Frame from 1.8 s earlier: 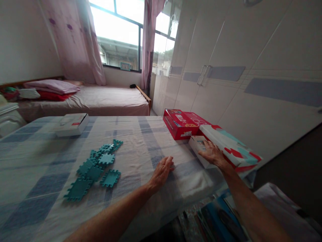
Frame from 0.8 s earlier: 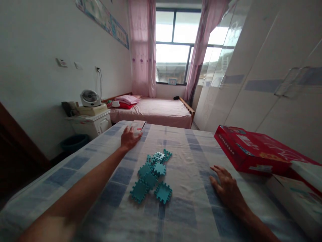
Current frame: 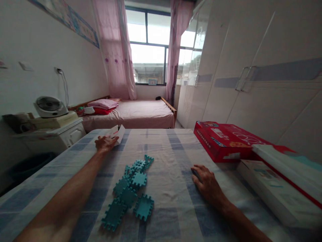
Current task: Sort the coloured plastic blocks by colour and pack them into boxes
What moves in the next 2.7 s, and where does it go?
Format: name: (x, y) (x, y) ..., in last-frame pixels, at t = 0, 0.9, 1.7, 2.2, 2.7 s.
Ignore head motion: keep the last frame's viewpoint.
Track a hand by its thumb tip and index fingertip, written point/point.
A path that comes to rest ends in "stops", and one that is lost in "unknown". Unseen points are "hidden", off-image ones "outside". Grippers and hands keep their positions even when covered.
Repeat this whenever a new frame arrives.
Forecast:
white box lid with red label: hidden (190, 158) (133, 146) (145, 145) (140, 144)
small white box base: hidden (197, 174) (192, 166) stops
handful of teal blocks: (144, 163) (144, 163) (144, 163) (144, 163) (151, 168)
right hand: (194, 175)/(191, 169) (204, 166)/(202, 158) (208, 175)/(203, 170) (144, 172)/(147, 157) (148, 172)/(152, 161)

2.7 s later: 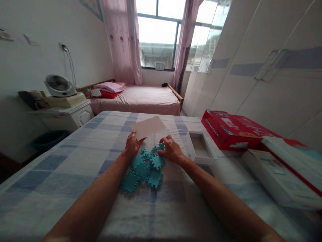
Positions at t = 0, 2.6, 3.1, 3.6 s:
handful of teal blocks: (159, 149) (203, 146) hidden hidden
bunch of teal blocks: (141, 167) (175, 137) (201, 132) (200, 145)
right hand: (157, 152)/(160, 143) (181, 138)/(177, 132) (205, 131)/(203, 133) (203, 134)/(205, 142)

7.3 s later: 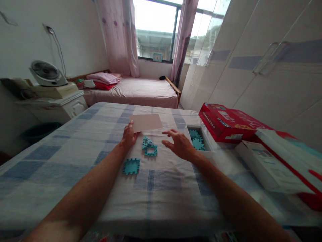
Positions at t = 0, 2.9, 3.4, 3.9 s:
teal square block: (131, 167) (134, 166) (195, 135) hidden
right hand: (163, 141)/(162, 134) (133, 175)/(135, 163) (194, 131)/(197, 125) (211, 133)/(208, 131)

